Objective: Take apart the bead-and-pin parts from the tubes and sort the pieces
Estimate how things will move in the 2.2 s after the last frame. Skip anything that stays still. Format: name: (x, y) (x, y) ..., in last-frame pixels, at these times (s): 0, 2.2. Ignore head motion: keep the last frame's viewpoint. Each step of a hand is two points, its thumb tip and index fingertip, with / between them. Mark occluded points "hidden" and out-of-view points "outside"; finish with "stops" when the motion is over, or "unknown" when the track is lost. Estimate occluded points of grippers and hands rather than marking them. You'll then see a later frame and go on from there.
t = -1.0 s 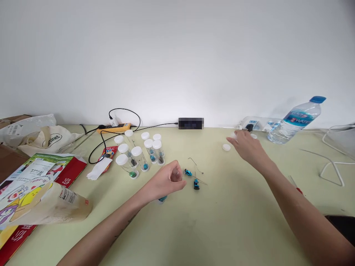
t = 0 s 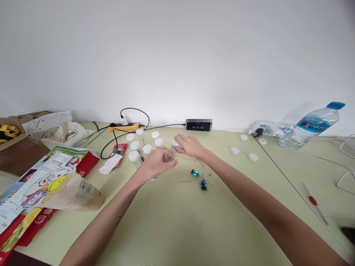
right hand: (174, 146)/(176, 143) (254, 139)/(261, 142)

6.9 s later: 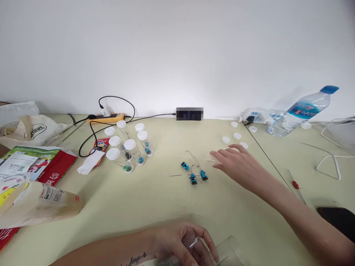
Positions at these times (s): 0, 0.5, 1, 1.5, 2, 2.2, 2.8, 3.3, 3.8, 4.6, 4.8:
clear tube with blue bead: (186, 251) (189, 244) (185, 245) (172, 240) (165, 242) (162, 240) (162, 210) (163, 217) (166, 219) (165, 237) (163, 220)
clear tube with black bead: (226, 253) (227, 250) (222, 254) (186, 197) (184, 202) (182, 201) (173, 177) (182, 185) (257, 125) hidden hidden
clear tube with blue bead: (227, 154) (263, 155) (312, 157) stops
black bead with pin: hidden hidden hidden hidden (181, 208) (179, 207) (191, 163) (187, 163) stops
blue bead with pin: hidden hidden hidden (171, 255) (164, 251) (162, 246) (164, 212) (163, 221) (167, 226) (158, 241) (155, 223)
left hand: outside/(212, 256) outside/(216, 251) (198, 263)/(215, 242) (181, 188)/(188, 187) (180, 185)/(189, 181) (183, 185)/(190, 179) (171, 168)/(171, 170) (184, 174)/(183, 173) (183, 177)/(182, 183) (200, 208)/(197, 223) (198, 206)/(186, 205)
right hand: (218, 161)/(213, 156) (215, 192)/(206, 181) outside/(218, 249) (197, 184)/(190, 177) (208, 197)/(191, 196) (211, 199)/(191, 199) (203, 159)/(203, 163) (200, 168)/(193, 161) (251, 128)/(262, 111) (192, 232)/(187, 243) (190, 210)/(185, 221)

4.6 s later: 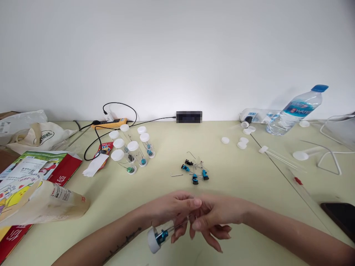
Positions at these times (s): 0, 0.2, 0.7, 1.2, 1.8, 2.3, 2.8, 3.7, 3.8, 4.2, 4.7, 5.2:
clear tube with blue bead: (169, 231) (167, 215) (150, 179) (179, 173) (237, 128) hidden hidden hidden hidden hidden hidden hidden
clear tube with blue bead: (148, 146) (148, 146) (148, 146) (148, 146) (148, 146) (152, 140) (201, 188) (173, 177) (167, 171) (184, 210) (170, 205) (160, 198)
clear tube with blue bead: (143, 132) (143, 132) (143, 132) (143, 132) (143, 132) (143, 132) (143, 132) (144, 140) (151, 140) (190, 193) (182, 201) (174, 196)
blue bead with pin: (162, 236) (159, 219) (178, 180) (181, 180) stops
white tube cap: hidden hidden hidden hidden hidden hidden hidden hidden hidden (200, 169) (219, 132) (227, 143)
left hand: (201, 201)/(199, 218) (199, 200)/(188, 202) (169, 186)/(166, 183) (177, 177)/(184, 161) (154, 142)/(139, 132) (156, 139)/(151, 134) (211, 201)/(201, 195) (188, 182)/(181, 183) (180, 170)/(175, 174) (205, 219)/(192, 214) (185, 190)/(181, 196) (175, 198)/(168, 197)
right hand: (195, 225)/(190, 237) (192, 205)/(188, 216) (193, 171)/(192, 178) (194, 174)/(188, 168) (236, 130)/(237, 122) (212, 153)/(205, 144) (207, 179)/(209, 188) (146, 137)/(141, 133) (155, 134)/(153, 132) (197, 166)/(198, 169) (221, 127)/(214, 134) (195, 175)/(183, 175)

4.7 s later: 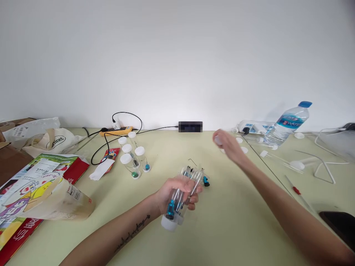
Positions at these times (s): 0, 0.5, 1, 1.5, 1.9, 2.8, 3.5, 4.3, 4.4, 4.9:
clear tube with blue bead: (175, 203) (165, 197) (167, 203) (159, 171) (160, 170) (166, 169) (154, 170) (177, 167) (177, 168) (180, 186)
clear tube with blue bead: (186, 198) (179, 193) (182, 203) (158, 180) (159, 181) (182, 183) (153, 178) (186, 171) (187, 171) (171, 194)
white tube cap: (218, 140) (225, 150) stops
left hand: (189, 189)/(184, 195) (180, 195)/(173, 195) (182, 204)/(176, 202) (167, 178)/(167, 180) (165, 178)/(166, 179) (172, 179)/(171, 181) (159, 174)/(162, 171) (181, 172)/(181, 174) (187, 179)/(187, 179) (191, 196)/(196, 185)
right hand: (220, 135)/(214, 142) (197, 175)/(186, 177) (197, 201)/(192, 205) (202, 151)/(206, 163) (200, 163)/(203, 172) (181, 188)/(175, 188) (188, 168)/(186, 173) (189, 171)/(186, 165) (191, 168)/(186, 161) (189, 173)/(187, 174)

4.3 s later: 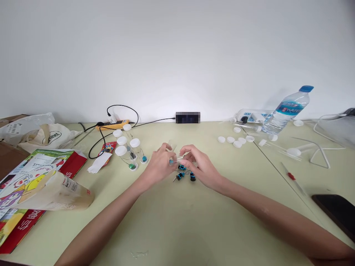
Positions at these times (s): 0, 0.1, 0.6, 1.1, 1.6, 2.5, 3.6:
clear tube with blue bead: (172, 157) (172, 158) (175, 175) (202, 128) hidden hidden hidden
clear tube with blue bead: (179, 160) (179, 159) (165, 184) (202, 130) hidden hidden hidden
clear tube with green bead: (126, 159) (126, 159) (126, 159) (126, 159) (126, 159) (126, 159) (169, 189)
clear tube with blue bead: (139, 151) (139, 151) (139, 151) (139, 151) (139, 151) (132, 184) (157, 195)
left hand: (176, 162)/(176, 164) (181, 168)/(182, 168) (185, 184)/(190, 173) (149, 133)/(149, 137) (143, 147)/(135, 144) (150, 168)/(143, 176) (164, 182)/(163, 193)
right hand: (182, 160)/(180, 155) (184, 157)/(180, 150) (183, 162)/(181, 163) (214, 127)/(213, 128) (260, 122)/(258, 116) (168, 146)/(161, 153) (175, 163)/(180, 171)

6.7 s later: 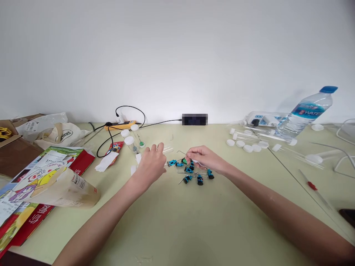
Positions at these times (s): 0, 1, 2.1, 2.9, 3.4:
clear tube with green bead: (153, 154) hidden (158, 165) stops
clear tube with blue bead: (145, 168) (157, 175) stops
clear tube with black bead: (133, 147) (133, 147) (131, 148) (140, 176) (161, 211)
clear tube with blue bead: (126, 134) (126, 134) hidden (149, 182) (156, 226)
clear tube with green bead: (138, 136) (138, 136) (137, 138) (171, 150) (179, 201)
left hand: (165, 167)/(158, 165) (171, 169)/(175, 156) (138, 146)/(132, 139) (149, 179)/(158, 176) (164, 214)/(186, 207)
right hand: (187, 155)/(188, 165) (237, 135)/(234, 133) (128, 136)/(124, 134) (165, 113)/(169, 127) (176, 160)/(181, 169)

